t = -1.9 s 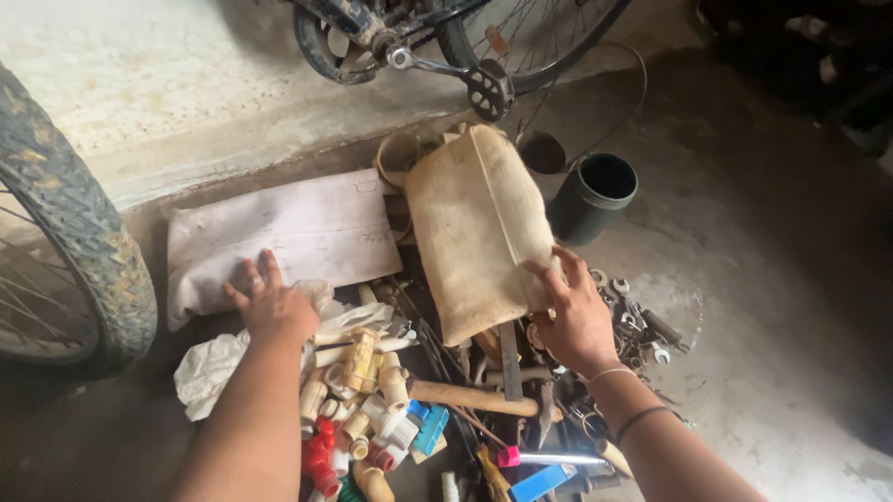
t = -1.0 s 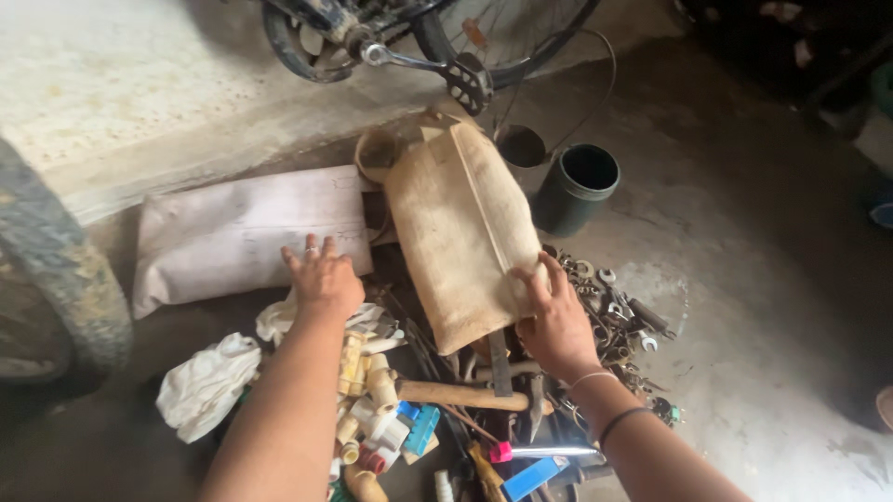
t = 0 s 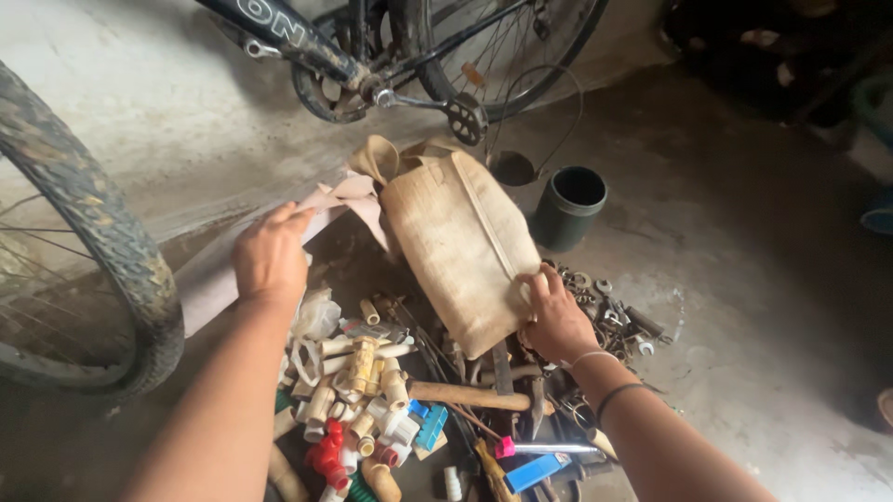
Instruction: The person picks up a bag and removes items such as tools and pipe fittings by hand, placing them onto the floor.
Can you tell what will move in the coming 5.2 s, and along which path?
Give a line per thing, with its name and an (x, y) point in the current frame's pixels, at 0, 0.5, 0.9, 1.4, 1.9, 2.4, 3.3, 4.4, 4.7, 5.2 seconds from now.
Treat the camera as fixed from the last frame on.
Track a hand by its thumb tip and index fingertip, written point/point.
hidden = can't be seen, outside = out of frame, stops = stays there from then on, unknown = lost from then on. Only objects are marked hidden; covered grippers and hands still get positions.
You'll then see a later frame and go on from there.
pale pink tote bag: (251, 251) (322, 232) (388, 271) (496, 343) (524, 371) (527, 380) (655, 342) (496, 347) (514, 357) (534, 333)
left hand: (296, 244)/(309, 214) (246, 209)/(265, 172) (291, 167)/(299, 155) (401, 158)/(421, 179) (441, 248)/(447, 248) (459, 239)/(456, 247) (571, 308)/(551, 288) (498, 260)/(502, 203) (486, 294)/(501, 263) (457, 290)/(439, 305)
right hand: (529, 331)/(520, 275) (512, 300)/(506, 264) (520, 190)/(503, 189) (558, 249)/(529, 241) (686, 197)/(689, 178) (562, 295)/(530, 239) (720, 188)/(705, 142) (524, 438)/(482, 372) outside/(584, 452) (668, 133)/(670, 145)

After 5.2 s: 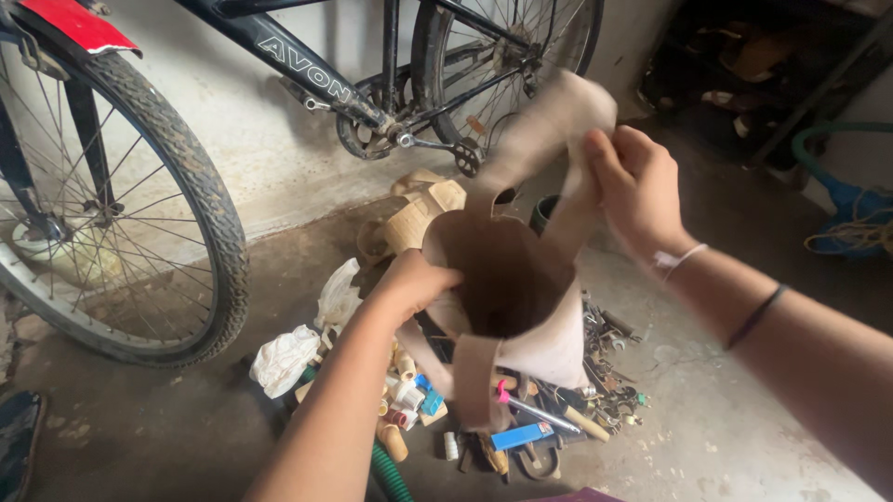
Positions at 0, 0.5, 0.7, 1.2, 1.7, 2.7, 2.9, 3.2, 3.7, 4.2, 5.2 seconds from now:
pale pink tote bag: (509, 300) (528, 304) (534, 300) (519, 335) (506, 352) stops
red plastic tap: hidden hidden hidden (344, 404) (352, 412) (379, 345) (460, 371) hidden hidden hidden hidden
handful of white and cream pipe fittings: hidden hidden hidden hidden hidden (351, 425) (352, 426) (354, 427) (355, 428) (361, 410) (377, 341)
left hand: (455, 277)/(443, 290) (472, 281)/(450, 285) (481, 274)/(471, 271) (444, 313)/(446, 314) (372, 366)/(359, 346) (372, 338)/(388, 325) (443, 359)/(464, 345) (433, 322)/(454, 308) (359, 423)/(342, 401) (370, 422)/(348, 410) (389, 313)/(380, 328)
right hand: (578, 155)/(587, 164) (534, 251)/(542, 229) (580, 256)/(561, 253) (544, 284)/(547, 287) (476, 313)/(476, 293) (479, 312)/(480, 284) (480, 313)/(481, 285) (484, 316)/(485, 284) (481, 319)/(482, 288) stops

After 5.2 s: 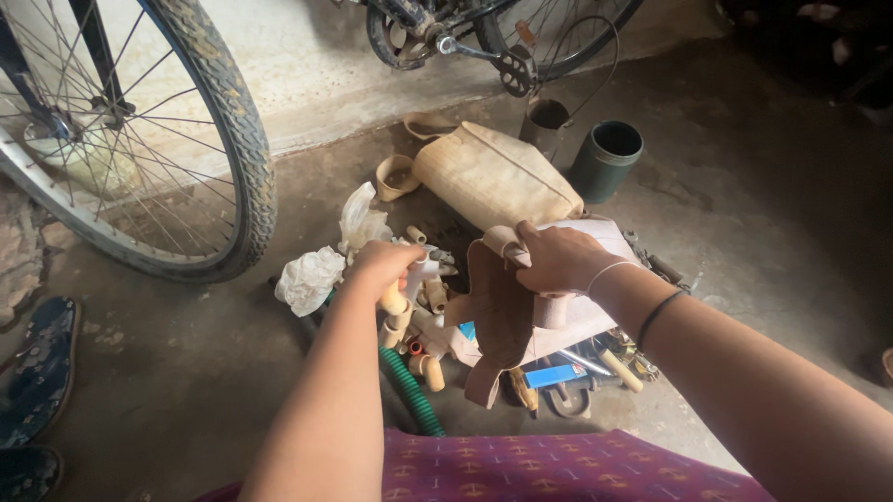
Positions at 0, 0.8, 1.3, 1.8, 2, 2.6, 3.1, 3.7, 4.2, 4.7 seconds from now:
pale pink tote bag: (541, 304) (559, 302) (563, 299) (562, 300) (552, 296) (549, 292) (549, 291) (551, 291) (556, 291) (561, 293)
handful of white and cream pipe fittings: (407, 283) (467, 269) (490, 286) hidden hidden hidden hidden hidden hidden hidden
white valve with blue handle: hidden hidden hidden hidden hidden hidden hidden (430, 339) (415, 290) (514, 313)
left hand: (421, 256)/(410, 270) (449, 223)/(454, 237) (485, 251)/(490, 265) (495, 253)/(509, 257) (432, 253)/(450, 254) (417, 344)/(408, 298) (417, 347)/(425, 312) (421, 333)/(411, 308) (383, 287)/(399, 283) (469, 298)/(475, 309)
right hand: (524, 273)/(526, 239) (533, 272)/(530, 238) (531, 274)/(530, 239) (539, 268)/(532, 236) (537, 268)/(532, 236) (529, 285)/(524, 249) stops

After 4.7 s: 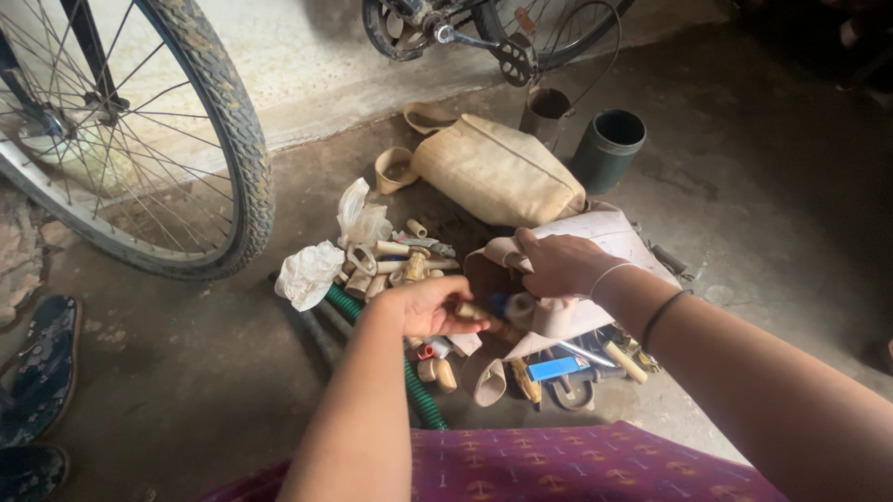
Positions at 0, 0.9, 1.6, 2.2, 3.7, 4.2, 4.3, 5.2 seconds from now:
white valve with blue handle: (513, 307) (519, 289) (519, 289) (519, 289) hidden hidden hidden hidden
handful of tan pipe fittings: (441, 372) (441, 372) (440, 369) (437, 356) (487, 299) hidden hidden hidden
small red-ended fitting: (427, 351) (427, 351) (427, 351) (427, 351) (427, 351) (439, 388) (440, 393) (456, 272)
left hand: (468, 293)/(474, 304) (410, 316)/(408, 300) (425, 378)/(440, 347) (427, 380)/(432, 355) (470, 279)/(484, 280) (444, 394)/(438, 376) (447, 403)/(441, 373) (495, 288)/(489, 279)
right hand: (528, 283)/(527, 246) (529, 279)/(525, 244) (523, 279)/(521, 248) (524, 280)/(518, 245) (527, 280)/(522, 248) (574, 216)/(550, 204) (586, 201)/(567, 185) (551, 234)/(534, 212)

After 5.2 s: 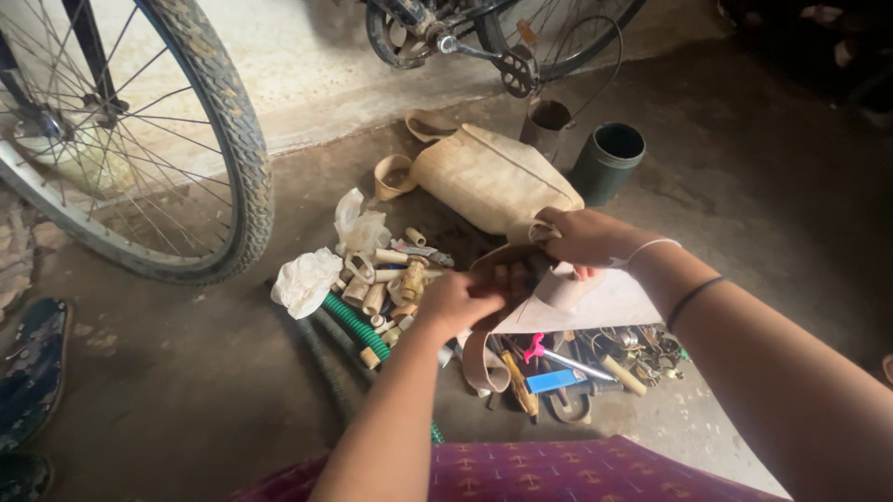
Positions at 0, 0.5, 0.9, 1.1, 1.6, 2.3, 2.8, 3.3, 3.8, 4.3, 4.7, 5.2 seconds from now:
dark rubber hose piece: (343, 343) (343, 343) (369, 367) (369, 370) (358, 323) (389, 317) (448, 278) (487, 272) (494, 269) (481, 274) stops
dark hose piece with green bore: (324, 363) (324, 363) (324, 363) (324, 363) (324, 363) (324, 363) (324, 363) (324, 363) (324, 363) (324, 363) (359, 343) (392, 342)
left hand: (498, 298)/(491, 288) (396, 333)/(336, 323) (367, 359)/(320, 366) (371, 355)/(354, 368) (375, 322)/(372, 316) (361, 327)/(369, 307) (460, 292)/(463, 267) (462, 263)/(426, 244) (462, 246)/(446, 256) (406, 282)/(374, 288) (379, 350)/(346, 369) (399, 342)/(385, 342)
right hand: (556, 245)/(538, 222) (555, 252)/(534, 227) (552, 252)/(531, 228) (550, 253)/(529, 228) (547, 254)/(529, 228) (546, 251)/(530, 232) (544, 256)/(528, 235) (543, 259)/(527, 235) stops

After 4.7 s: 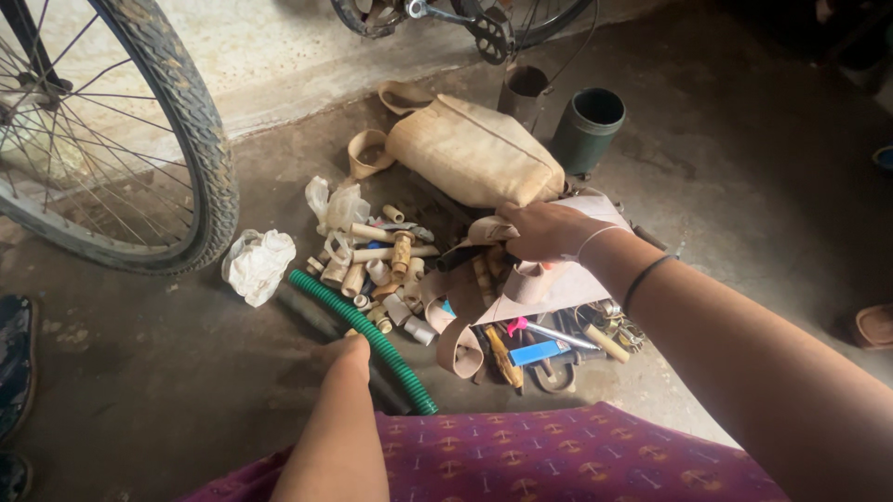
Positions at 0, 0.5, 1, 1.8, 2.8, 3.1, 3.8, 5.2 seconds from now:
dark hose piece with green bore: (332, 335) (365, 332) (358, 254) (424, 294) (451, 290) (449, 284) hidden hidden
green corrugated hose: (374, 336) (374, 336) (374, 336) (374, 336) (374, 336) (374, 336) (374, 336) (353, 299)
left hand: (362, 337)/(330, 357) (382, 328)/(369, 328) (365, 275)/(362, 266) (424, 296)/(424, 260) (437, 275)/(424, 289) (422, 262)/(427, 306) (422, 217)/(456, 250) (384, 310)/(383, 309)
right hand: (517, 244)/(502, 217) (518, 246)/(505, 221) (519, 248)/(505, 220) (519, 247)/(501, 213) (512, 253)/(505, 223) (509, 253)/(502, 225) (506, 256)/(500, 223) (502, 260)/(495, 227)

